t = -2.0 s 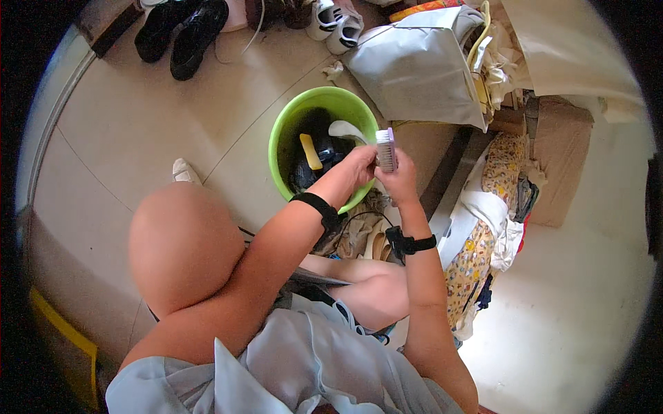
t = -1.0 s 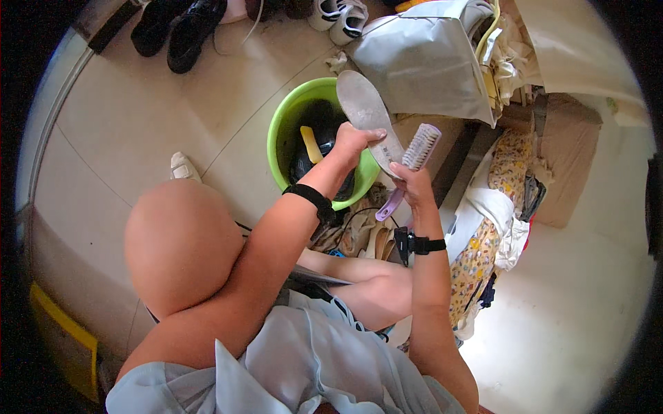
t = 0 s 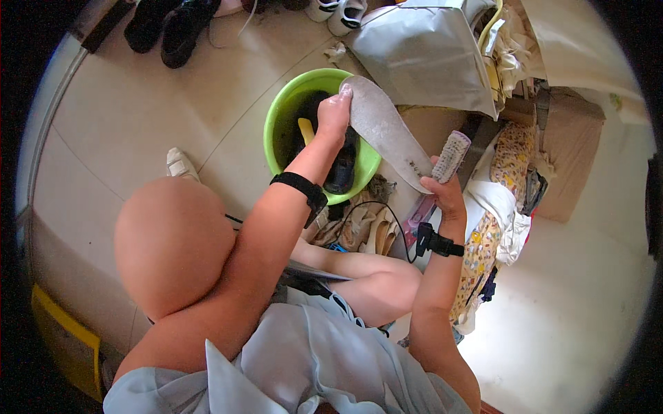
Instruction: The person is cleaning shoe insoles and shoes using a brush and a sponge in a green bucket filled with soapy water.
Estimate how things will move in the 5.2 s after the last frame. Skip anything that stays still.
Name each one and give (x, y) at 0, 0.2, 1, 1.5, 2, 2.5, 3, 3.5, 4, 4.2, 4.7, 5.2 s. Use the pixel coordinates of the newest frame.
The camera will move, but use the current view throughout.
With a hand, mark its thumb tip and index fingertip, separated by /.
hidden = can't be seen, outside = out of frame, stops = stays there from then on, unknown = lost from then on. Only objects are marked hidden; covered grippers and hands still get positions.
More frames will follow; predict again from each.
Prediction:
light gray insole: (387, 132) (389, 133) (389, 145) (398, 157) (390, 137) (401, 140) (433, 130) (420, 129) (420, 126) (408, 122) (361, 114) (341, 111)
purple scrub brush: (442, 174) (444, 175) (447, 178) (438, 168) (423, 144) (441, 148) (476, 166) (461, 159) (462, 163) (451, 152) (413, 150) (365, 128)
left hand: (350, 89)/(356, 105) (358, 92)/(364, 94) (339, 88)/(345, 106) (311, 131)/(320, 123) (287, 135)/(283, 127) (286, 136)/(289, 133) (295, 134)/(295, 138) (301, 140)/(294, 142) (302, 144)/(296, 145) (302, 149)/(289, 140) (309, 152)/(289, 133) (312, 141)/(298, 115)
right hand: (422, 182)/(430, 159) (425, 184)/(434, 160) (428, 188)/(434, 166) (424, 177)/(430, 164) (424, 158)/(425, 151) (432, 154)/(438, 143) (471, 154)/(470, 155) (452, 146)/(453, 148) (452, 146)/(453, 148) (445, 142)/(444, 146) (402, 143)/(404, 146) (366, 142)/(369, 131)

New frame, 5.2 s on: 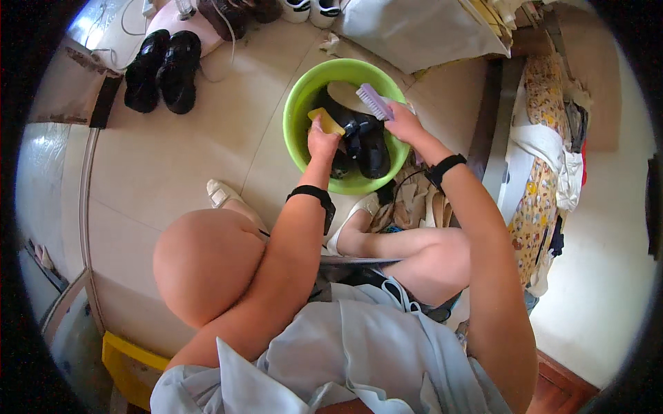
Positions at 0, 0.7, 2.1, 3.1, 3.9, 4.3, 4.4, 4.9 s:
light gray insole: (354, 98) (373, 107) stops
purple scrub brush: (381, 107) (356, 100) stops
yellow soap bar: (326, 121) (324, 113) (320, 115) (311, 116) (289, 124) stops
black leather shoe: (366, 140) (354, 133) (351, 126) (355, 142) (352, 156) stops
left hand: (336, 134)/(316, 115) (339, 138)/(335, 122) (339, 138)/(333, 123) (352, 142)/(334, 126) (361, 148)/(362, 132) (363, 157)/(363, 145) (367, 158)/(366, 146) (369, 151)/(366, 143)
right hand: (388, 120)/(388, 108) (369, 136)/(375, 133) (353, 136)/(362, 133) (362, 140)/(367, 138) (363, 131)/(364, 132) (372, 147)/(370, 146) (373, 146)/(374, 143) (372, 123)/(379, 130)

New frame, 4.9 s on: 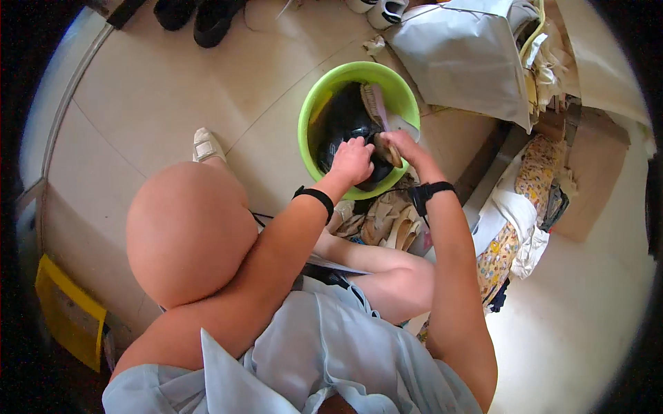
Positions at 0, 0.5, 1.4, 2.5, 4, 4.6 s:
brownish insole: (390, 151) (403, 167) (368, 177) (369, 182) stops
black leather shoe: (354, 157) (330, 149) stops
left hand: (369, 161)/(368, 152) (401, 137)/(411, 140) (360, 139)/(369, 142) (368, 147)/(364, 145) (360, 153)/(359, 149) (363, 155)/(361, 147)
right hand: (382, 135)/(384, 145) (394, 189)/(401, 188) (317, 129)/(316, 119) (334, 113)/(334, 108) (323, 135)/(326, 132) (315, 146)/(323, 139)

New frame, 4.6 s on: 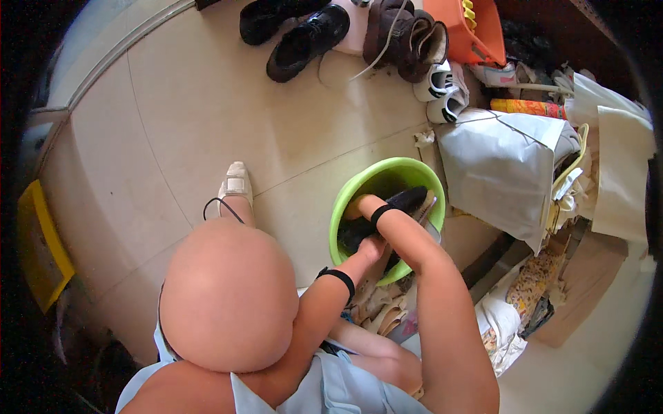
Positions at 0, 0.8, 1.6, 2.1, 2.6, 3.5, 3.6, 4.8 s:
brownish insole: (375, 269) (378, 270) hidden hidden (382, 250) (367, 199) (365, 198) (379, 197)
black leather shoe: (402, 202) (428, 204) (405, 201) stops
left hand: (381, 240)/(381, 232) (391, 242)/(389, 236) (391, 253)/(393, 242) (391, 248)/(392, 235) (386, 235)/(387, 229) (372, 196)/(367, 196) (374, 197)/(369, 196) (377, 199)/(374, 197)
right hand: (345, 220)/(353, 215) (400, 217)/(395, 187) (360, 222)/(362, 203) (343, 231)/(345, 218) (384, 202)/(376, 199) (349, 228)/(347, 221) stops

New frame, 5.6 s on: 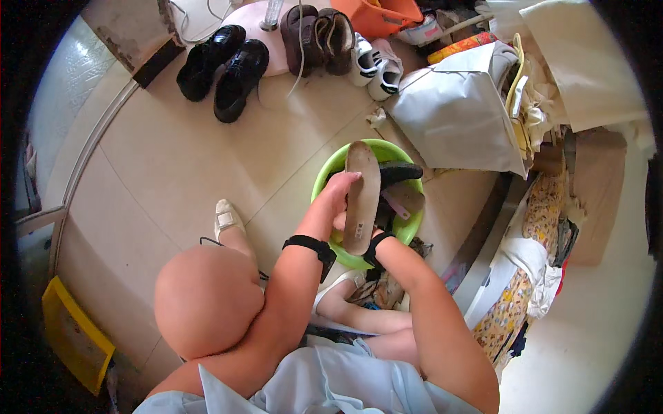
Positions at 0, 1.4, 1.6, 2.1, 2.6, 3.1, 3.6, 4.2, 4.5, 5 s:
yellow soap bar: hidden (396, 168) (375, 175) (380, 195) (378, 184) (396, 179) (408, 204) (409, 198) (386, 189) (385, 195)
brownish insole: (360, 197) (399, 244) (382, 250) (386, 256) (382, 248) (389, 246) (382, 234) (389, 230) (392, 236) (395, 234)
left hand: (360, 173)/(364, 176) (393, 189)/(421, 199) (360, 177)/(396, 177) (384, 180)/(410, 188) (385, 180)/(411, 182) (391, 184)/(415, 189) (384, 184)/(394, 186) (380, 181)/(393, 181) (389, 185)/(394, 181) (379, 177)/(387, 178)
right hand: (337, 219)/(334, 220) (389, 173)/(401, 152) (368, 186)/(372, 162) (382, 196)/(389, 176) (375, 193)/(380, 170) (389, 183)/(396, 162) (397, 196)/(411, 177) (410, 197)/(416, 173) (393, 204)/(399, 178) (392, 203)/(402, 199)

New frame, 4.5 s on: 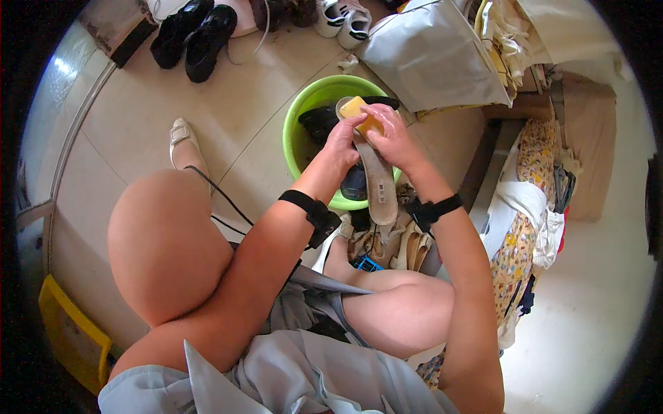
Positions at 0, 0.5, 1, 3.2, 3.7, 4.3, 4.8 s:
yellow soap bar: (362, 115) (362, 123) (355, 121) (359, 129) (358, 125) (356, 119) (373, 127)
brownish insole: (375, 168) (378, 167) (370, 164) (366, 197) (364, 177) (360, 170) (375, 155)
left hand: (365, 112)/(371, 111) (354, 107)/(363, 110) (346, 105)/(353, 107) (360, 121)/(382, 120) (353, 111)/(379, 110) (350, 104)/(375, 105) (367, 111)/(387, 118)
right hand: (371, 130)/(374, 103) (370, 130)/(380, 127) (386, 131)/(386, 129) (356, 130)/(364, 111) (356, 119)/(365, 101) (356, 122)/(366, 97) (392, 102)/(400, 100)

